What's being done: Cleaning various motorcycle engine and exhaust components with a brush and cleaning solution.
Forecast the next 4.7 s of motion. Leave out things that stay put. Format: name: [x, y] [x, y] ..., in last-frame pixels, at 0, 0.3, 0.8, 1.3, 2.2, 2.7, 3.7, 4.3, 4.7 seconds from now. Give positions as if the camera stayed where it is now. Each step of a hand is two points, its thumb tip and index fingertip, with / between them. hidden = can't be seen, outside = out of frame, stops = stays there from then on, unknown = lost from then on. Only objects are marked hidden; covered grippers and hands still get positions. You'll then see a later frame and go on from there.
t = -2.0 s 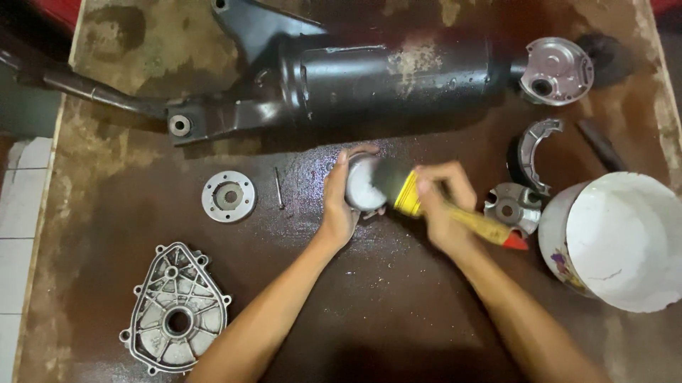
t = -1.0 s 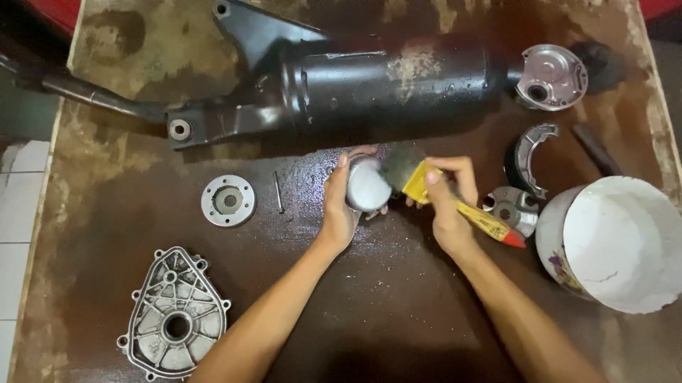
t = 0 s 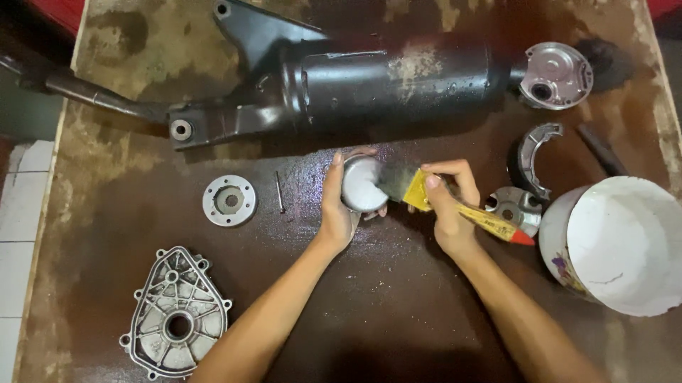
yellow paintbrush with red tip: [448, 205] [442, 212] [446, 213] [445, 220] [440, 209] [437, 207] [443, 206] [432, 221] [445, 203]
left hand: [333, 158]/[372, 157] [333, 158]/[374, 157] [323, 155]/[367, 154] [316, 153]/[363, 155] [328, 160]/[369, 153] [332, 168]/[374, 152] [341, 170]/[381, 149] [355, 169]/[381, 153] [351, 170]/[379, 149]

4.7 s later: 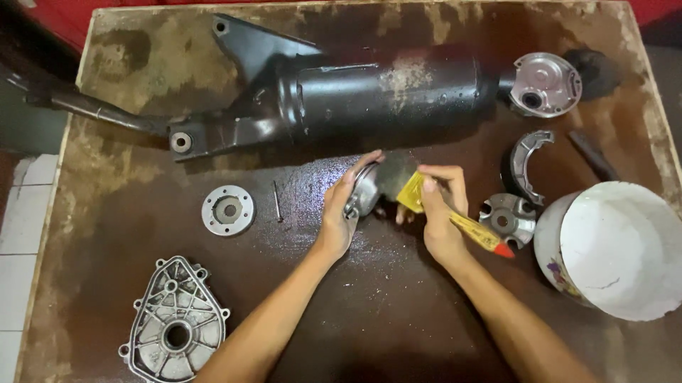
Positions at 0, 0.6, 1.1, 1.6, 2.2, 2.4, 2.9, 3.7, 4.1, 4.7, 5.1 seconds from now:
yellow paintbrush with red tip: [440, 209] [424, 234] [436, 212] [346, 229] [196, 236] [238, 254] outside [644, 88] outside [671, 242] [449, 204]
small cup-shaped metal housing with lugs: [364, 190] [355, 189] [356, 191] [251, 223] [140, 221] [134, 225] stops
round silver cover with offset hole: [545, 85] [545, 85] [545, 85] [545, 85] [545, 85] [545, 85] [545, 85] [539, 83] [546, 122] [413, 193] [371, 187]
left hand: [347, 176]/[375, 157] [314, 163]/[365, 147] [346, 180]/[359, 145] [271, 226]/[257, 179] [166, 235]/[144, 197] [183, 231]/[153, 198] [522, 150]/[506, 142] [545, 106]/[521, 96] [566, 141]/[553, 121] [368, 184]/[422, 173] [324, 166]/[364, 144]
right hand: [414, 193]/[413, 185] [405, 204]/[405, 193] [413, 187]/[411, 181] [303, 210]/[307, 188] [152, 232]/[156, 204] [192, 243]/[194, 214] [666, 92]/[675, 81] [619, 60]/[609, 59] outside/[668, 142] [603, 223]/[604, 223] [410, 183]/[415, 179]

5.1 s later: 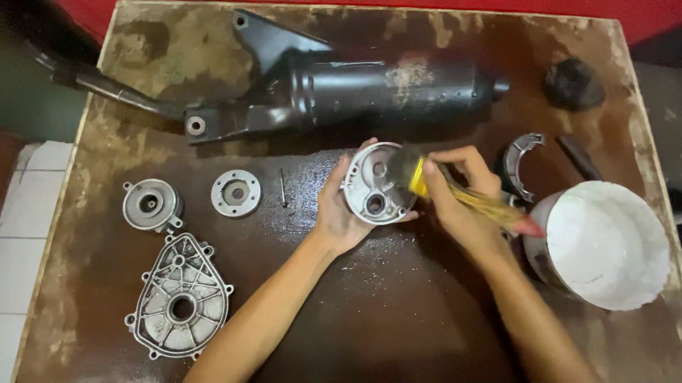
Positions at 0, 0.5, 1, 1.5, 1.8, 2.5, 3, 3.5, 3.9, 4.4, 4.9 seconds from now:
yellow paintbrush with red tip: [458, 194] [435, 204] [447, 203] [446, 202] [439, 213] [433, 203] [425, 199] [445, 203] [432, 218] [433, 214] [427, 212]
round silver cover with offset hole: [379, 183] [366, 180] [364, 178] [362, 179] [366, 181] [366, 183] [372, 188] [365, 181] [360, 182] [361, 181] [369, 185]
left hand: [342, 152]/[379, 136] [348, 162]/[367, 127] [336, 154]/[362, 123] [336, 151]/[363, 127] [337, 153]/[365, 127] [344, 153]/[375, 134] [352, 154]/[383, 136] [337, 150]/[370, 127] [329, 151]/[361, 127] [331, 149]/[364, 127] [343, 154]/[376, 130]
right hand: [422, 173]/[427, 170] [401, 190]/[401, 192] [420, 180]/[419, 179] [419, 182]/[421, 182] [419, 185]/[422, 184] [398, 187]/[400, 188] [395, 191]/[394, 184] [410, 184]/[410, 190] [403, 197]/[403, 198] [405, 188]/[409, 188] [394, 192]/[397, 186]

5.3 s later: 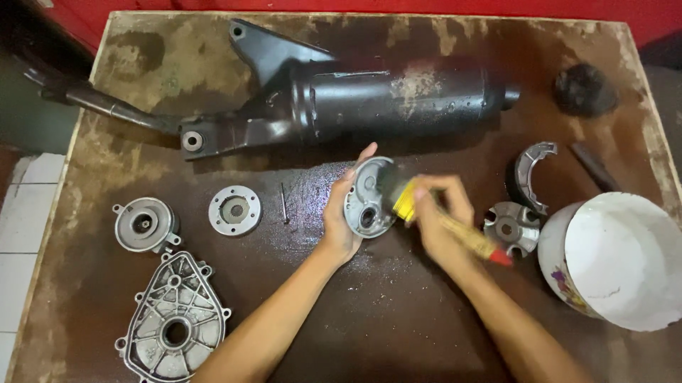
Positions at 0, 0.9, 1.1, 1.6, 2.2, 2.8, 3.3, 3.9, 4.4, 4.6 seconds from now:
yellow paintbrush with red tip: [439, 218] [424, 227] [417, 244] [429, 238] [445, 228] [435, 247] [442, 242] [449, 226] [433, 231] [433, 239]
round silver cover with offset hole: [372, 197] [375, 199] [377, 199] [366, 196] stops
left hand: [348, 172]/[377, 148] [351, 172]/[383, 148] [349, 173]/[384, 147] [335, 171]/[368, 142] [323, 171]/[354, 137] [325, 172]/[356, 138] stops
right hand: [428, 184]/[430, 179] [388, 224]/[387, 209] [385, 233]/[387, 217] [397, 212]/[400, 203] [423, 200]/[425, 198] [408, 215]/[419, 213] [416, 212]/[425, 211] [407, 216]/[416, 212] [398, 220]/[408, 214] [412, 209]/[423, 204]

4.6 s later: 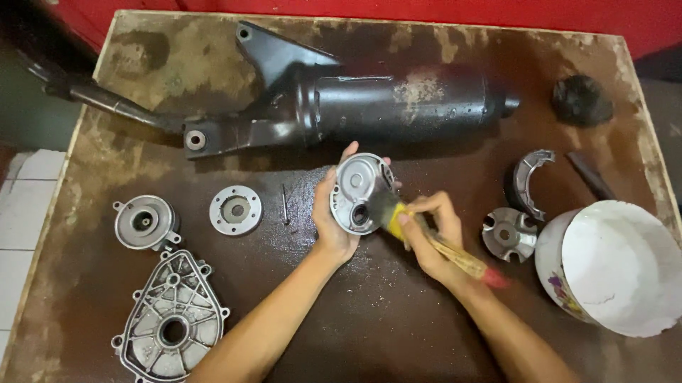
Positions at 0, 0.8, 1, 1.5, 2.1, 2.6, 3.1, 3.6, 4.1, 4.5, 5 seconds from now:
yellow paintbrush with red tip: [432, 242] [425, 240] [431, 234] [436, 220] [417, 244] [424, 239] [440, 235] [446, 228] [450, 226] [430, 236] [426, 246]
left hand: [329, 170]/[360, 142] [328, 170]/[361, 142] [329, 169]/[360, 141] [332, 171]/[365, 143] [336, 171]/[368, 146] [335, 170]/[366, 147] [335, 171]/[367, 146] [332, 171]/[364, 146] [340, 175]/[371, 148] [334, 172]/[366, 147] [343, 175]/[375, 149]
right hand: [411, 211]/[422, 206] [401, 216]/[409, 214] [413, 199]/[422, 200] [418, 193]/[425, 190] [393, 219]/[404, 211] [404, 210]/[416, 200] [418, 203]/[424, 201] [424, 200]/[428, 197] [426, 200]/[429, 200] [393, 225]/[399, 220] [396, 223]/[403, 218]

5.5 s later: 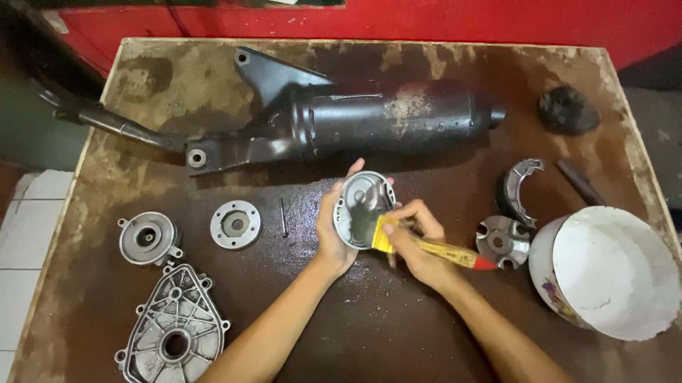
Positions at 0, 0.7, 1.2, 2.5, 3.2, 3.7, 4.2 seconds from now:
yellow paintbrush with red tip: [418, 245] [437, 215] [420, 237] [417, 210] [425, 210] [421, 214] [436, 217]
left hand: [338, 184]/[368, 159] [342, 185]/[371, 163] [339, 182]/[369, 158] [333, 178]/[366, 157] [327, 177]/[358, 155] stops
right hand: [394, 217]/[397, 217] [414, 196]/[418, 194] [403, 226]/[394, 211] [425, 195]/[426, 201] [427, 200]/[429, 206] [407, 210]/[405, 196] [419, 209]/[430, 201]

